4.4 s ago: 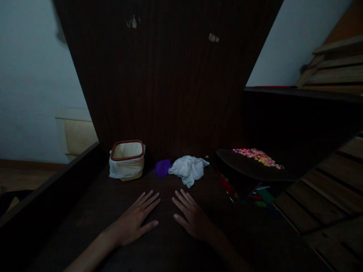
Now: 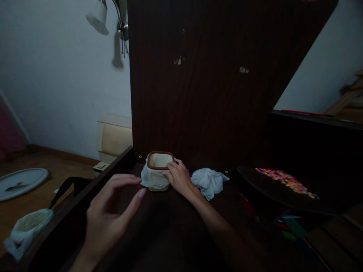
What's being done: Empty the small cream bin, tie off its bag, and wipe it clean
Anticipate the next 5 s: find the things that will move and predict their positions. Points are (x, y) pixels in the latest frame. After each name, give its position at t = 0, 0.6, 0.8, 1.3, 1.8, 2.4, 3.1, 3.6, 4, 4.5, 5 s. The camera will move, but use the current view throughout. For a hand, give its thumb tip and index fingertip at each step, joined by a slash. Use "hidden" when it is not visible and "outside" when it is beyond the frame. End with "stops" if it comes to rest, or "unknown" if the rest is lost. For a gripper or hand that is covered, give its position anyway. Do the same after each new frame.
small cream bin: (159, 172) (192, 212) (194, 214) (201, 217) (203, 218) (202, 219) (198, 215) (194, 212) stops
brown bin rim ring: (161, 160) (194, 200) (195, 202) (203, 205) (206, 206) (205, 201) (158, 169) (123, 204) (127, 204) stops
thin white bin liner: (155, 175) (188, 221) (190, 223) (194, 226) (196, 227) (193, 226) (189, 221) (187, 220) (195, 220) (206, 215) (190, 192)
left hand: (138, 193)/(136, 186) (186, 225)/(191, 222) (191, 227)/(195, 228) (199, 229)/(201, 232) (203, 230)/(205, 233) (196, 213)/(199, 216) (155, 183)/(151, 179) (116, 228)/(118, 222) (122, 223)/(125, 209) (177, 235)/(165, 187) (193, 227)/(171, 169)
right hand: (163, 173)/(164, 172) (205, 222)/(201, 223) (208, 226)/(203, 225) (208, 245)/(221, 190) (207, 242)/(215, 183) (204, 242)/(216, 184) (203, 242)/(216, 187) (209, 238)/(211, 201) (223, 213)/(216, 195) (232, 194)/(223, 182) (201, 179)/(185, 160)

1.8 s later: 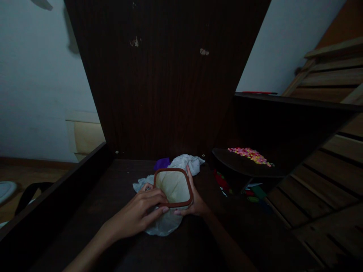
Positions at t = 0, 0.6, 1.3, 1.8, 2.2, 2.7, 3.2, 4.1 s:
brown bin rim ring: (173, 187) (170, 183) (126, 160) (98, 201) (103, 200) stops
thin white bin liner: (167, 207) (163, 208) (161, 204) (163, 203) (167, 202) (166, 194) (119, 175) (118, 152)
left hand: (167, 208)/(171, 210) (160, 194)/(164, 197) (119, 174)/(118, 171) (89, 224)/(93, 219) (97, 218)/(101, 205) (148, 217)/(138, 177) (152, 206)/(137, 159) (148, 157)/(146, 155)
right hand: (175, 217)/(186, 166) (172, 218)/(187, 167) (171, 218)/(189, 170) (183, 214)/(187, 184) (192, 191)/(191, 177) (193, 172)/(190, 163) (144, 161)/(134, 146) (134, 148)/(134, 143)

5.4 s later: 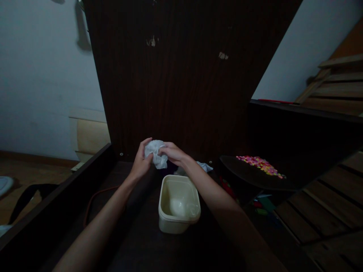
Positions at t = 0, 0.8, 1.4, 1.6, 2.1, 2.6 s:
thin white bin liner: (157, 153) (146, 162) (145, 162) (142, 166) stops
knotted white plastic bag: (204, 167) (204, 167) (204, 167) (204, 167) (198, 176) (229, 161)
left hand: (151, 154)/(152, 141) (142, 168)/(145, 161) (142, 168)/(140, 161) (140, 166)/(139, 157) (169, 189)/(172, 179) (172, 206)/(172, 178)
right hand: (158, 152)/(155, 149) (169, 174)/(164, 173) (176, 164)/(170, 163) (193, 163)/(186, 159) (197, 168)/(195, 166) (222, 142)/(223, 143)

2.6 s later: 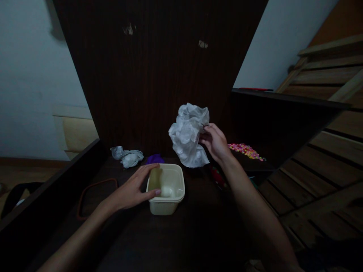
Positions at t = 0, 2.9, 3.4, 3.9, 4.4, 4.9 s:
knotted white plastic bag: (189, 136) (174, 160) (170, 156) (170, 157) (164, 164) (161, 164)
left hand: (159, 190)/(160, 166) (165, 188)/(167, 191) (166, 168)/(174, 167) (167, 166)/(171, 167) (166, 166)/(167, 166) (166, 166)/(166, 162)

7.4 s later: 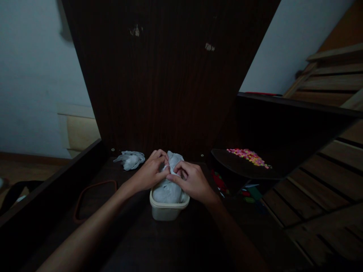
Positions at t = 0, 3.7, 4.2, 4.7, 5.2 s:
left hand: (170, 167)/(168, 171) (156, 178)/(161, 170) (167, 173)/(170, 173) (166, 168)/(168, 171) (169, 167)/(170, 169)
right hand: (167, 178)/(175, 176) (174, 179)/(174, 181) (174, 180)/(176, 181) (176, 185)/(181, 182) (175, 177)/(176, 178)

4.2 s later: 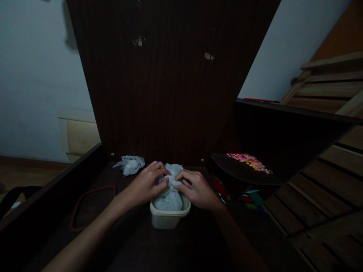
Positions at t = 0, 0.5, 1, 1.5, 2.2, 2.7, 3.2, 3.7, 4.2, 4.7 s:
knotted white plastic bag: (170, 189) (170, 188) (170, 188) (170, 189) (168, 191) (174, 183) (173, 182) (181, 165) (172, 158) (172, 155)
left hand: (167, 179)/(171, 179) (167, 173)/(168, 176) (169, 172)/(170, 175) (166, 171)/(167, 174) (166, 168)/(166, 172) (163, 167)/(164, 169) (163, 163)/(163, 165) (173, 170)/(174, 155) (170, 144)/(169, 138) (163, 132)/(162, 132)
right hand: (175, 186)/(176, 187) (176, 191)/(182, 187) (175, 183)/(176, 184) (176, 186)/(179, 187) (177, 188)/(177, 192) (192, 164)/(194, 167) (188, 172)/(188, 163) (195, 136)/(196, 128) (192, 144)/(189, 147) (192, 138)/(193, 138)

